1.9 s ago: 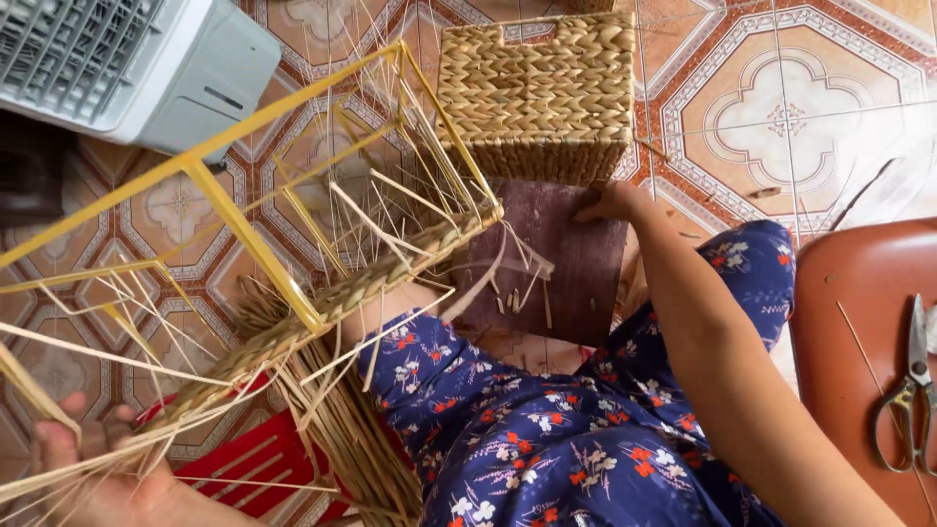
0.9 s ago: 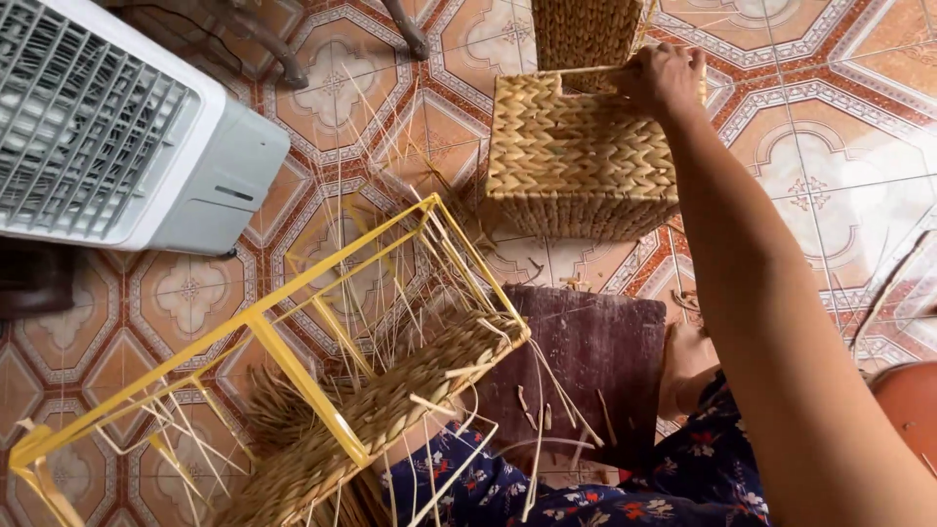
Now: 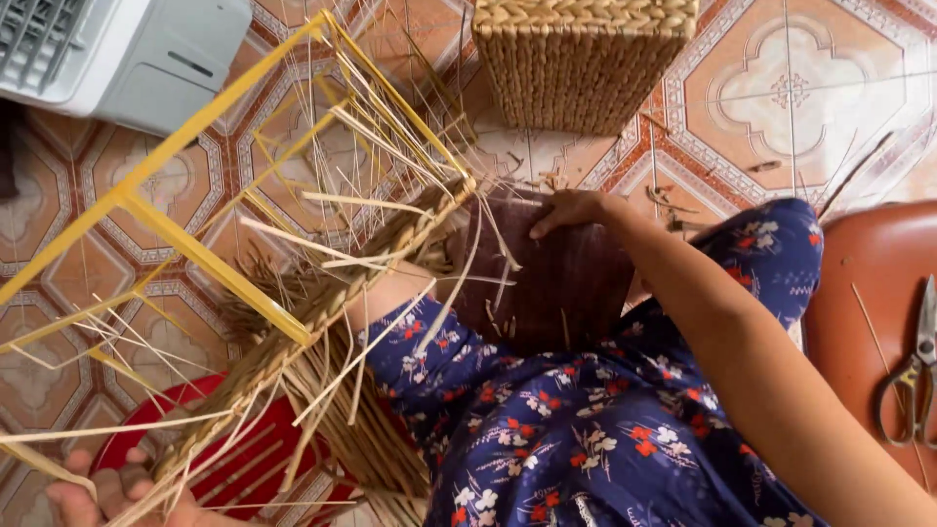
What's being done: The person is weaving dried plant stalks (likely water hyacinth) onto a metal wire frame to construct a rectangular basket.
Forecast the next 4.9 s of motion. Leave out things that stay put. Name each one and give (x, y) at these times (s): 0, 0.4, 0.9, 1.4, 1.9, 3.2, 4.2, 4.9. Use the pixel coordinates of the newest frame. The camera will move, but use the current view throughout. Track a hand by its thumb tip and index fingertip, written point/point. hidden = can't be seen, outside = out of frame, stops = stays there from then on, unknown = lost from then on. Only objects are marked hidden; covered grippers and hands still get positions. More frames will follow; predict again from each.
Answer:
yellow wire basket frame with woven base: (268, 270) (252, 240) (396, 194) (580, 191) (556, 200) (550, 210) (564, 209) (565, 208)
small dark wooden stool: (545, 271) (551, 182) (571, 194) (537, 184) stops
right hand: (534, 237)/(544, 220) (547, 268)/(533, 218) (563, 265)/(564, 242) (720, 232)/(738, 203) (703, 238)/(702, 226) (435, 303)/(438, 265) (440, 224)/(436, 223) (431, 216)/(436, 209)

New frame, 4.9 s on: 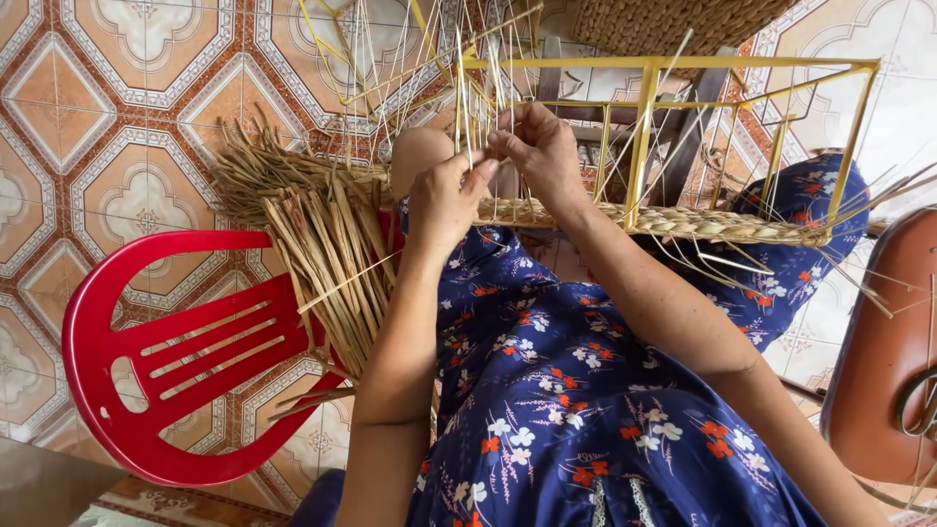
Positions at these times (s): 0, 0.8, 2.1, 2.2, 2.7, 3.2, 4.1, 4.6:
left hand: (493, 165)/(482, 157) (496, 183)/(487, 192) (502, 192)/(491, 190) (511, 201)/(493, 191) (550, 198)/(543, 199) (537, 181)/(541, 174) (666, 273)/(671, 234) (657, 230)/(653, 213)
right hand: (494, 134)/(501, 128) (500, 139)/(499, 142) (517, 167)/(516, 146) (516, 167)/(515, 142) (582, 216)/(591, 225) (585, 190)/(598, 176) (706, 275)/(734, 253) (678, 188)/(679, 181)

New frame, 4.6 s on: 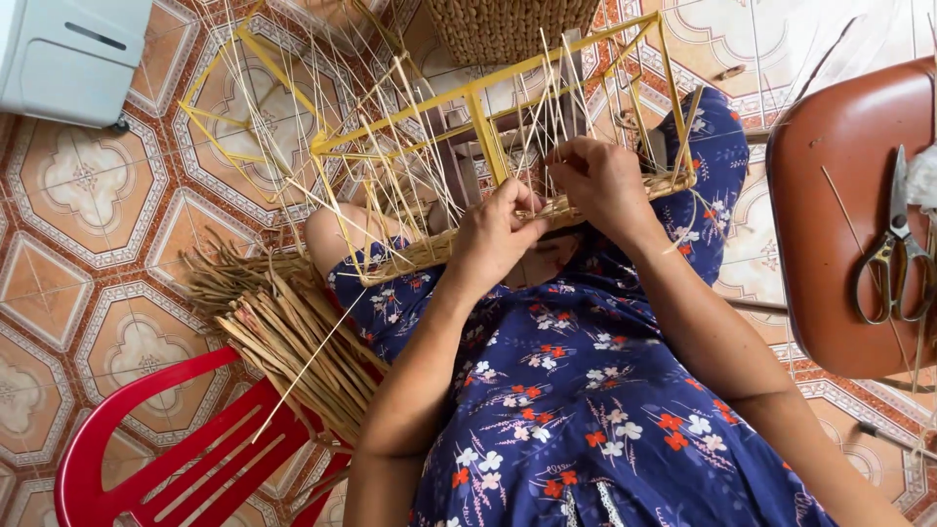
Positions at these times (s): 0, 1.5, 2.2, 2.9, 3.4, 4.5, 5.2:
yellow wire basket frame with woven base: (495, 158) (485, 158) (486, 160) (486, 161) (489, 161) (479, 160) (473, 164)
left hand: (547, 216)/(538, 202) (530, 197)/(523, 184) (571, 229)/(566, 210) (540, 236)/(533, 227) (529, 235)/(533, 227) (553, 215)/(539, 215) (574, 201)/(551, 197)
right hand: (554, 169)/(555, 161) (543, 173)/(555, 173) (565, 223)/(576, 221) (544, 241)/(553, 218) (541, 241)/(551, 232) (535, 151)/(531, 129) (577, 170)/(585, 143)

